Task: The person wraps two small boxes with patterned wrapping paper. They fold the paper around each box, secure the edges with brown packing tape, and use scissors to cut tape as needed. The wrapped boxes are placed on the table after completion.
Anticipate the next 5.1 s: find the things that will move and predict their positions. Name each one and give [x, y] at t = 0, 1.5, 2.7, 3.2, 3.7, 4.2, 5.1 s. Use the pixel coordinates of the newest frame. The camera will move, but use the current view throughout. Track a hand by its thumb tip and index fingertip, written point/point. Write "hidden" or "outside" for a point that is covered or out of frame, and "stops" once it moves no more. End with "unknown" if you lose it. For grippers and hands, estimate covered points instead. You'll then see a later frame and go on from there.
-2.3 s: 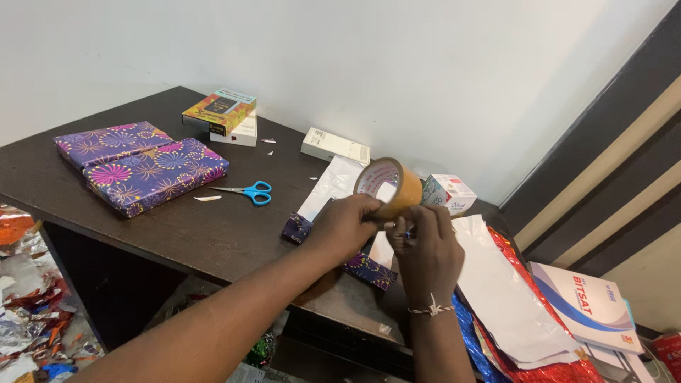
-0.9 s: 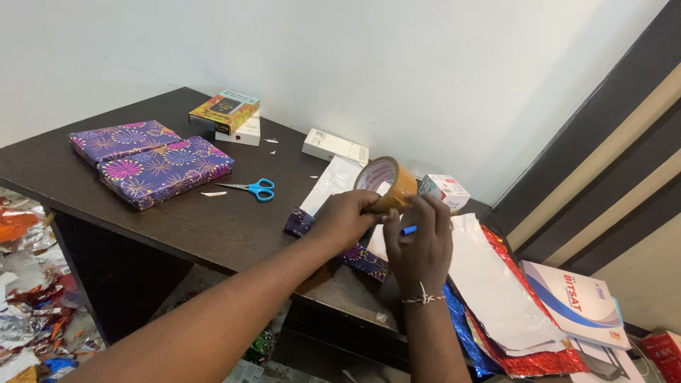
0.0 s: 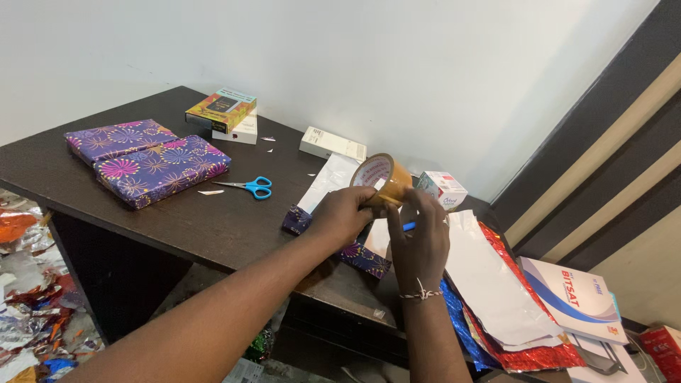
brown packing tape roll: [382, 181] [368, 164] [389, 175] [369, 178] [373, 178] [372, 177] [365, 175]
blue-handled scissors: [249, 186] [249, 186] [249, 186] [249, 186] [248, 188] [253, 192] [417, 176]
left hand: [383, 214]/[380, 210] [373, 197]/[385, 193] [375, 203]/[372, 196] [369, 196]/[371, 209] [374, 195]/[372, 211] [373, 196]/[371, 212] [365, 188]/[371, 201]
right hand: [386, 208]/[407, 191] [396, 190]/[425, 168] [319, 176]/[316, 160] [256, 191]/[256, 192] [273, 188]/[268, 186] [274, 186]/[273, 185] [428, 205]/[445, 166]

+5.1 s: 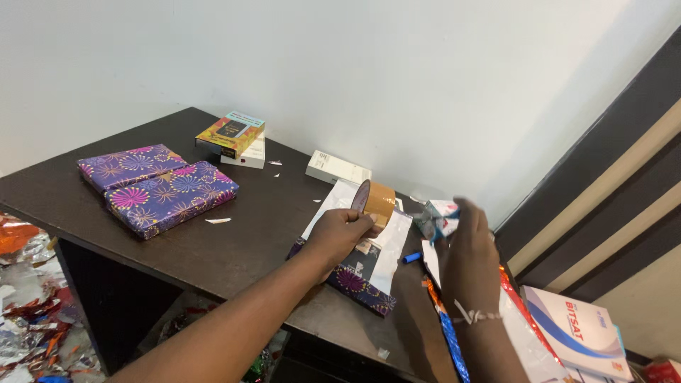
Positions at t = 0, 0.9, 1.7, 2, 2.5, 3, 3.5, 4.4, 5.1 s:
blue-handled scissors: [431, 216] [406, 223] [407, 230] [407, 231] [403, 232] [405, 232] [406, 242] [449, 253] [446, 266]
left hand: [374, 217]/[380, 229] [378, 220]/[379, 236] [379, 221]/[380, 236] [380, 221]/[381, 236] stops
right hand: [438, 237]/[456, 200] [409, 245]/[421, 211] [410, 244]/[418, 223] [410, 242]/[419, 224] [408, 247]/[415, 221] [411, 243]/[417, 224] [404, 248]/[414, 239] [455, 261]/[457, 262] [458, 271]/[454, 272]

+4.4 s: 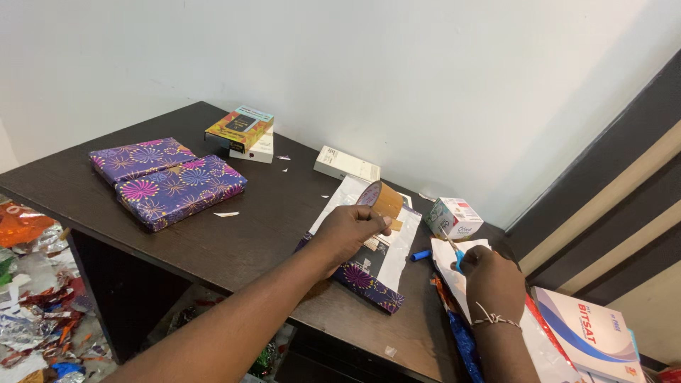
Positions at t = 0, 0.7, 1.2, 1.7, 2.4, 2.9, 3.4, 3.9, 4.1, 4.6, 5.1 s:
brown packing tape roll: [382, 201] [383, 200] [383, 200] [382, 200] [385, 195] [287, 186] [279, 216] stops
blue-handled scissors: [456, 253] [453, 267] stops
small piece of brown tape: [395, 224] [396, 225] [397, 223] [393, 222] hidden hidden [270, 173] [381, 216] [359, 261] [353, 268] [352, 267]
left hand: [393, 220]/[387, 236] [391, 221]/[386, 237] [392, 219]/[388, 235] [393, 218]/[394, 232] [385, 219]/[384, 229] [381, 238]/[377, 233] [379, 232]/[373, 224] [376, 219]/[380, 219] [370, 221]/[379, 216] [369, 212]/[379, 211] [370, 213]/[378, 212]
right hand: [462, 261]/[465, 263] [466, 271]/[461, 273] [443, 257]/[448, 234] [398, 234]/[399, 221] [397, 186]/[393, 182] [296, 182]/[283, 176] [279, 181]/[278, 180] [384, 223]/[380, 221] [368, 268]/[367, 265] [362, 265]/[373, 262] [359, 272]/[366, 262]

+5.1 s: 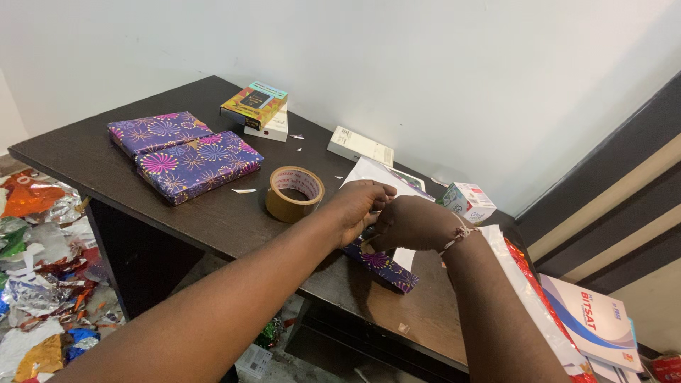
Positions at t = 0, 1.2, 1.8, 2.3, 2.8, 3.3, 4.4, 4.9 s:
purple firework-patterned wrapping paper sheet: [383, 228] [383, 228] [383, 228] [383, 228] [383, 228] [383, 228] [389, 217] [408, 206]
left hand: [385, 195]/[392, 194] [383, 196]/[391, 195] [382, 200]/[391, 197] [384, 198]/[392, 196] [385, 194]/[392, 195] [382, 183]/[392, 182] [391, 177]/[395, 169] [397, 169]/[398, 167]
right hand: [373, 252]/[380, 243] [376, 238]/[401, 230] [383, 237]/[398, 235] [387, 237]/[404, 233] [367, 259]/[385, 238] [361, 254]/[395, 234] [372, 247]/[400, 225] [374, 243]/[400, 227]

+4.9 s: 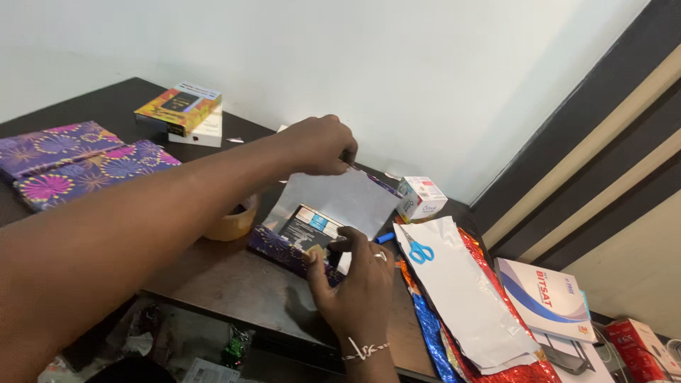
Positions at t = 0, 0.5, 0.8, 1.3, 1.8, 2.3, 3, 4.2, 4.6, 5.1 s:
brown packing tape roll: [232, 220] [232, 220] [232, 220] [232, 220] [232, 220] [232, 220] [232, 220] [232, 220] [232, 220] [210, 193]
purple firework-patterned wrapping paper sheet: [325, 218] [296, 261] [280, 266] [256, 287] [262, 276] [267, 267] [267, 265] [251, 269] [245, 267] [264, 257]
left hand: [342, 168]/[343, 165] [301, 247]/[303, 234] [287, 264]/[304, 248] [283, 262]/[298, 251] [278, 255]/[284, 248] [286, 258]/[289, 234] [291, 236]/[286, 230] [263, 242]/[273, 242] [237, 234]/[250, 227] [223, 207]/[226, 194]
right hand: [314, 253]/[341, 233] [343, 269]/[354, 260] [352, 269]/[355, 264] [304, 280]/[320, 247] [320, 274]/[318, 252] [317, 266]/[326, 249] [334, 260]/[338, 245] [333, 274]/[331, 263] [331, 275]/[332, 267] [336, 279]/[336, 267]

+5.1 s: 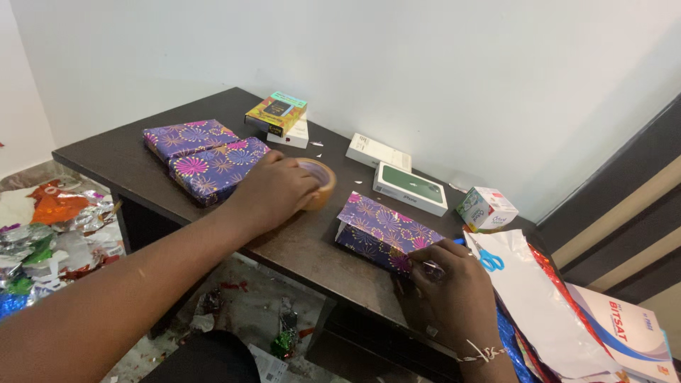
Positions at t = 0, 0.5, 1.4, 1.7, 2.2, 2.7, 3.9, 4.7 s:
brown packing tape roll: [315, 183] [297, 174] stops
left hand: [313, 198]/[315, 188] [382, 247]/[394, 232] [379, 241]/[387, 234] [378, 242]/[388, 236] [368, 242]/[380, 230] [335, 210]/[337, 198] [382, 246]/[392, 245] [383, 241]/[389, 243]
right hand: [413, 270]/[413, 260] [412, 263]/[413, 252] [444, 270]/[448, 262] [428, 270]/[436, 253] [404, 255]/[398, 241] [400, 254]/[396, 241] [453, 248]/[461, 248] [432, 267]/[451, 252]

